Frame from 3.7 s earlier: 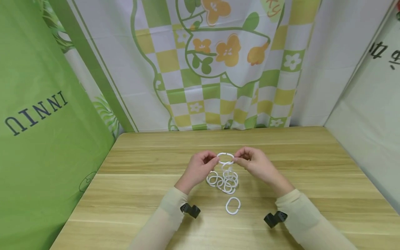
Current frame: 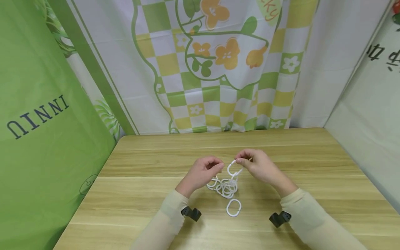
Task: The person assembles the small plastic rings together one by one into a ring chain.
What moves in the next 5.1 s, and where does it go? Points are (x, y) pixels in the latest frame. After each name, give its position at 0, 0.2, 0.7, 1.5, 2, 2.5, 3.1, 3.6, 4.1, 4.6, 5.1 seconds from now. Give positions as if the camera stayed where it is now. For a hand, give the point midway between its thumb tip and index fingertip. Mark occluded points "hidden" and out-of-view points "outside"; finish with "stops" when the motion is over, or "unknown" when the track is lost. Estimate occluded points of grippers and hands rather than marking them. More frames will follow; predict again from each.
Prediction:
white plastic ring chain: (225, 186) (225, 186) (225, 184) (222, 182) (223, 183) (224, 184) (224, 184) (225, 185) (226, 185) (228, 186) (233, 185)
white plastic ring: (234, 167) (233, 166) (229, 165) (227, 163) (228, 165) (229, 166) (230, 167) (233, 171) (234, 174) (244, 174) (254, 165)
white plastic ring: (234, 208) (234, 208) (234, 208) (234, 208) (237, 204) (236, 192) (237, 179) (241, 171) (240, 174) (244, 166) (260, 153)
left hand: (226, 165) (228, 166) (225, 164) (222, 163) (224, 164) (224, 165) (225, 165) (230, 170) (232, 172) (227, 170) (217, 172)
right hand: (238, 160) (237, 159) (238, 163) (237, 202) (240, 195) (239, 185) (243, 176) (245, 164) (243, 166) (250, 159) (267, 148)

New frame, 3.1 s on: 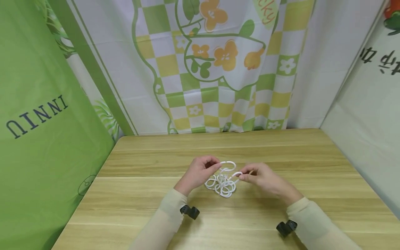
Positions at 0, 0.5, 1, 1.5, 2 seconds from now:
white plastic ring chain: (223, 183) (224, 184) (225, 184) (226, 186) (232, 184)
white plastic ring: (228, 167) (231, 171) (233, 173) (242, 174) (252, 165)
white plastic ring: (236, 178) (239, 170) (238, 173) (243, 165) (258, 153)
left hand: (224, 165) (228, 170) (230, 171) (226, 170) (216, 171)
right hand: (241, 176) (243, 163) (241, 165) (248, 158) (264, 147)

